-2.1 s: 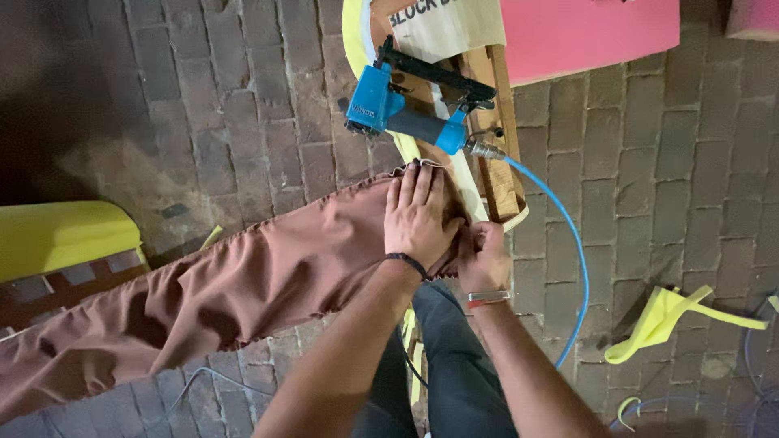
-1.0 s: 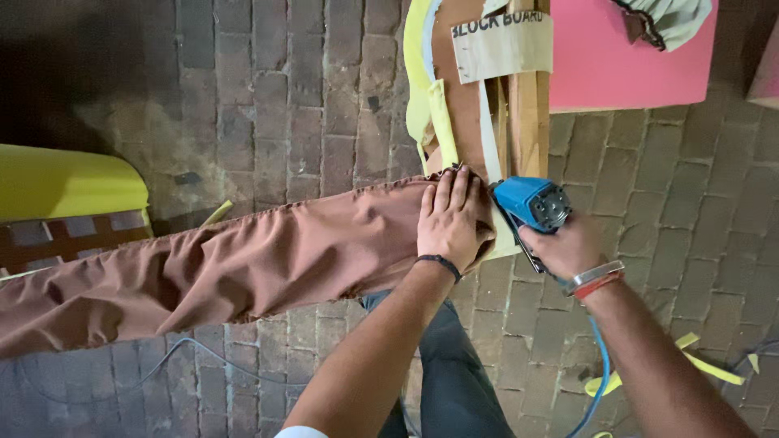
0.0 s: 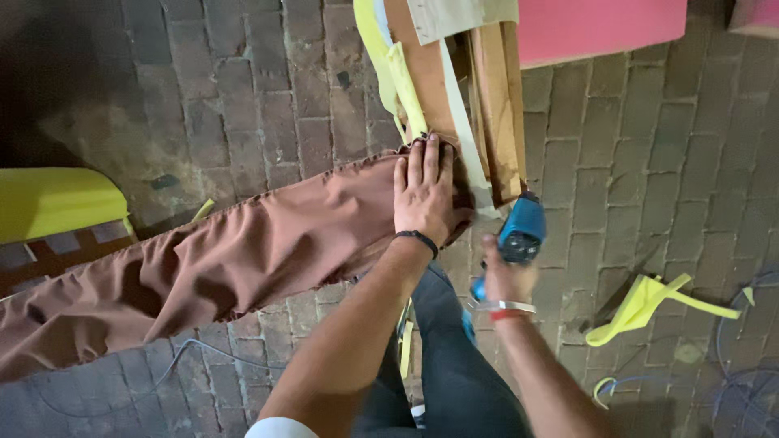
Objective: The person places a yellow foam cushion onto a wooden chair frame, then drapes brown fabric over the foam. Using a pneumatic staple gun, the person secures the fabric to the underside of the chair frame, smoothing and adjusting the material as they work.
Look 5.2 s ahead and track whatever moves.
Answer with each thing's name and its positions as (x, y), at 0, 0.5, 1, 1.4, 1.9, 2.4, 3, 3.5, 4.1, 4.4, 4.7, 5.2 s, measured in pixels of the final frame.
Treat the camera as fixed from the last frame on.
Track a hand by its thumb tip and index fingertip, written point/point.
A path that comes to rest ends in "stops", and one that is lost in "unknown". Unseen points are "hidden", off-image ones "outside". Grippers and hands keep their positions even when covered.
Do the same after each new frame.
blue pneumatic staple gun: (516, 238) (494, 249) (528, 239) (507, 244) (511, 237) (341, 188) (160, 271) stops
long brown fabric strip: (231, 265) (242, 268) (241, 264) (238, 261) (217, 260) (127, 264) (129, 245) (80, 279) (105, 270) (90, 279) (92, 294) (72, 317)
left hand: (466, 213)/(446, 147) (457, 213)/(443, 148) (469, 232)/(453, 161) (476, 225)/(454, 158) (464, 214)/(443, 152) (252, 267)/(220, 249) (112, 339)/(121, 327) (76, 315)/(88, 308) (68, 341)/(76, 331) (38, 355)/(52, 349) (66, 350)/(80, 353) outside/(1, 342)
right hand: (486, 239)/(494, 250) (458, 243)/(473, 241) (491, 246)/(506, 260) (487, 260)/(498, 254) (492, 244)/(502, 255) (404, 210)/(407, 158) (211, 282)/(210, 260) (9, 285)/outside (36, 243)/(46, 238) (6, 281)/(18, 270) outside/(7, 272) (138, 341)/(162, 340)

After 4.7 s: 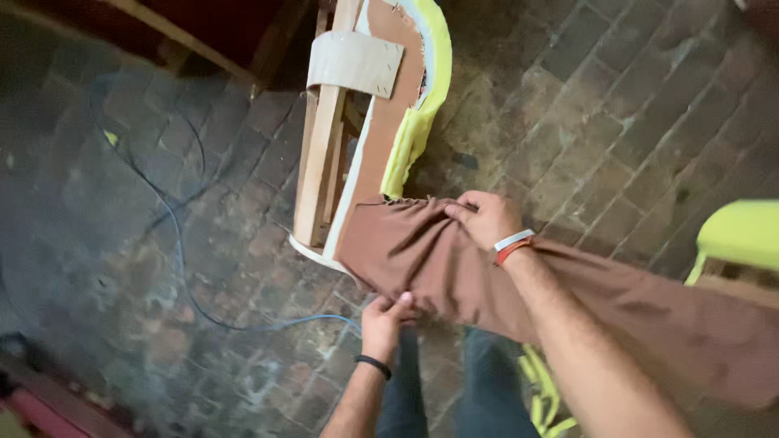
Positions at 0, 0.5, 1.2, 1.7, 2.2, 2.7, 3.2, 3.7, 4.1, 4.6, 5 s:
long brown fabric strip: (566, 298) (624, 337) (637, 322) (639, 335) (659, 334) (675, 357) (668, 369) (643, 338) (670, 351) (657, 371) (625, 360)
left hand: (407, 293)/(408, 301) (479, 295)/(474, 287) (593, 270)/(573, 256) (686, 287)/(666, 272) (691, 294)/(665, 279) outside outside/(752, 332) (636, 297)/(619, 280) (579, 357)/(569, 335) (505, 359)/(497, 337) (356, 272)/(350, 270)
right hand: (449, 208)/(458, 208) (616, 382)/(651, 401) (616, 392)/(610, 387) (653, 391)/(641, 392) outside outside outside outside outside outside outside

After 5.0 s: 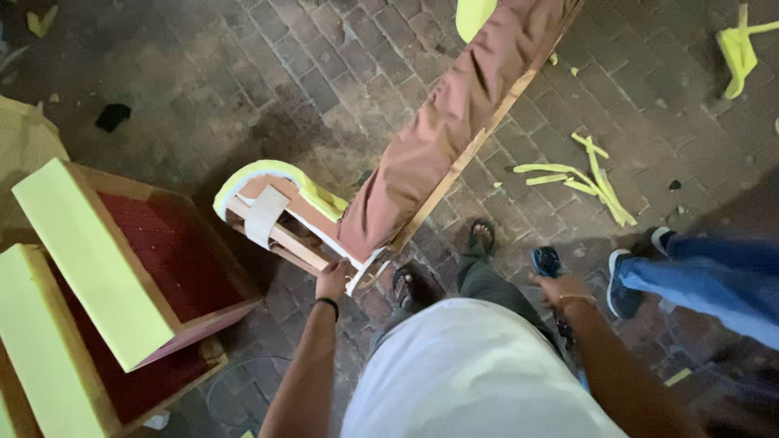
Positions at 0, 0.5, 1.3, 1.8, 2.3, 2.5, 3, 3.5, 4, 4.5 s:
blue pneumatic staple gun: (548, 268) (462, 236) (450, 248) (463, 214) (470, 209) (470, 212) (504, 151) (489, 157) (536, 101) (526, 124)
long brown fabric strip: (448, 116) (448, 116) (447, 157) (452, 153) (459, 146) (458, 150) (451, 140) (451, 128) (469, 120) (471, 130)
left hand: (350, 253)/(354, 261) (345, 220)/(347, 216) (372, 206)/(360, 214) (397, 170)/(394, 171) (392, 171)/(390, 178) (390, 172)/(390, 174) (419, 119)/(412, 124) (406, 125)/(399, 134) (459, 63)/(448, 75) (441, 95)/(440, 101)
right hand: (531, 275)/(543, 290) (447, 255)/(461, 266) (428, 244)/(440, 249) (441, 211)/(448, 215) (451, 203)/(460, 202) (450, 210)/(465, 218) (480, 152)/(487, 152) (471, 157)/(478, 159) (517, 100)/(521, 102) (506, 123)/(506, 126)

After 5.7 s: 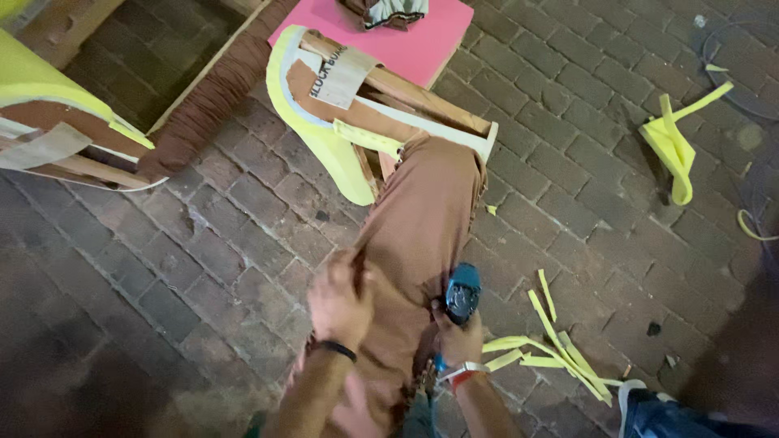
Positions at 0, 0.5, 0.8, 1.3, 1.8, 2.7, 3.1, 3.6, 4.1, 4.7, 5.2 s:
blue pneumatic staple gun: (460, 298) (459, 210) (426, 161) (432, 162) (327, 97) (316, 68) stops
long brown fabric strip: (396, 298) (393, 289) (406, 273) stops
brown fabric piece with white lining: (387, 11) (387, 11) (387, 11) (387, 11) (387, 11) (387, 11) (373, 6) (389, 2) outside (323, 408) outside
left hand: (369, 275)/(348, 254) (394, 287)/(366, 249) (392, 291)/(366, 251) (396, 291)/(371, 251) (353, 242)/(328, 226) (302, 64)/(280, 52) (300, 67)/(279, 50) (301, 56)/(281, 46) (392, 62)/(372, 31) outside outside
right hand: (436, 307)/(445, 311) (449, 238)/(475, 212) (414, 190)/(427, 158) (409, 201)/(429, 161) (336, 130)/(324, 97) (383, 65)/(386, 57) (378, 66)/(376, 42) outside outside (429, 229)/(407, 214) (403, 233)/(411, 230)

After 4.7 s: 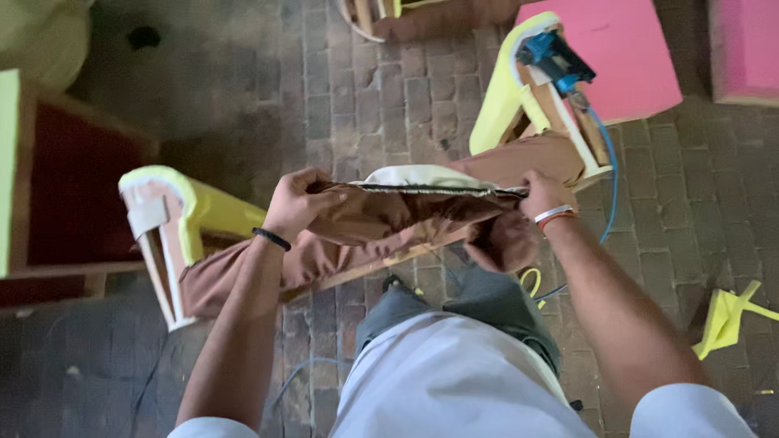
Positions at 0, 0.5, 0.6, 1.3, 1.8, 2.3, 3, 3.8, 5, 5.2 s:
brown fabric piece with white lining: (420, 209) (380, 226) (384, 231) (433, 206) (449, 185) (431, 195) (412, 208) (415, 205) (300, 227) (287, 236)
left hand: (341, 197)/(332, 192) (252, 219)/(240, 214) (264, 225)/(253, 216) (314, 229)/(316, 231) (328, 223)/(317, 227) (295, 240)/(289, 238) (264, 247)/(256, 252) (276, 247)/(270, 252) (295, 252)/(296, 259) (270, 280)/(279, 283)
right hand: (524, 196)/(520, 180) (516, 179)/(519, 184) (529, 175)/(524, 175) (564, 121)/(550, 129) (565, 121)/(572, 128) (557, 128)/(565, 131) (578, 129)/(585, 132) (570, 123)/(579, 128) (305, 220)/(306, 219) (308, 221)/(313, 221)

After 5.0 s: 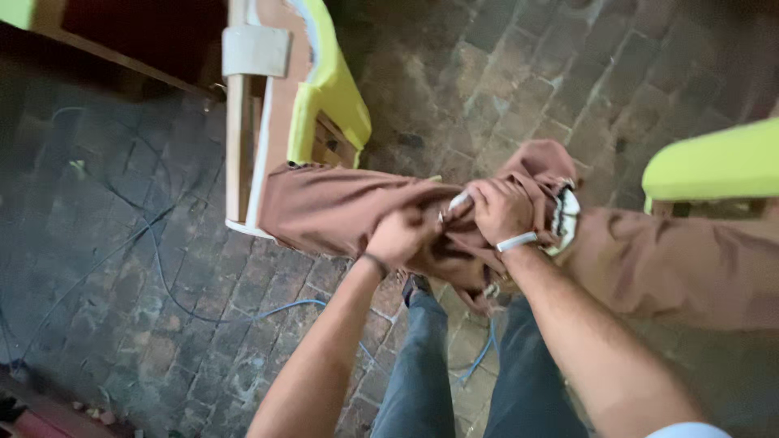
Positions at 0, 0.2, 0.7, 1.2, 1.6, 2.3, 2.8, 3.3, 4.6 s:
brown fabric piece with white lining: (499, 219) (483, 229) (462, 220) (457, 218) (489, 223) outside (681, 280) outside outside
left hand: (440, 225)/(430, 229) (398, 251)/(403, 256) (371, 177)/(354, 176) (363, 178)/(340, 178) (410, 248)/(399, 234) (764, 374)/(756, 299) (617, 287)/(637, 253) outside outside
right hand: (474, 188)/(473, 186) (475, 190)/(478, 191) (467, 199)/(475, 194) (465, 190)/(472, 190) (488, 180)/(489, 178) outside outside outside outside

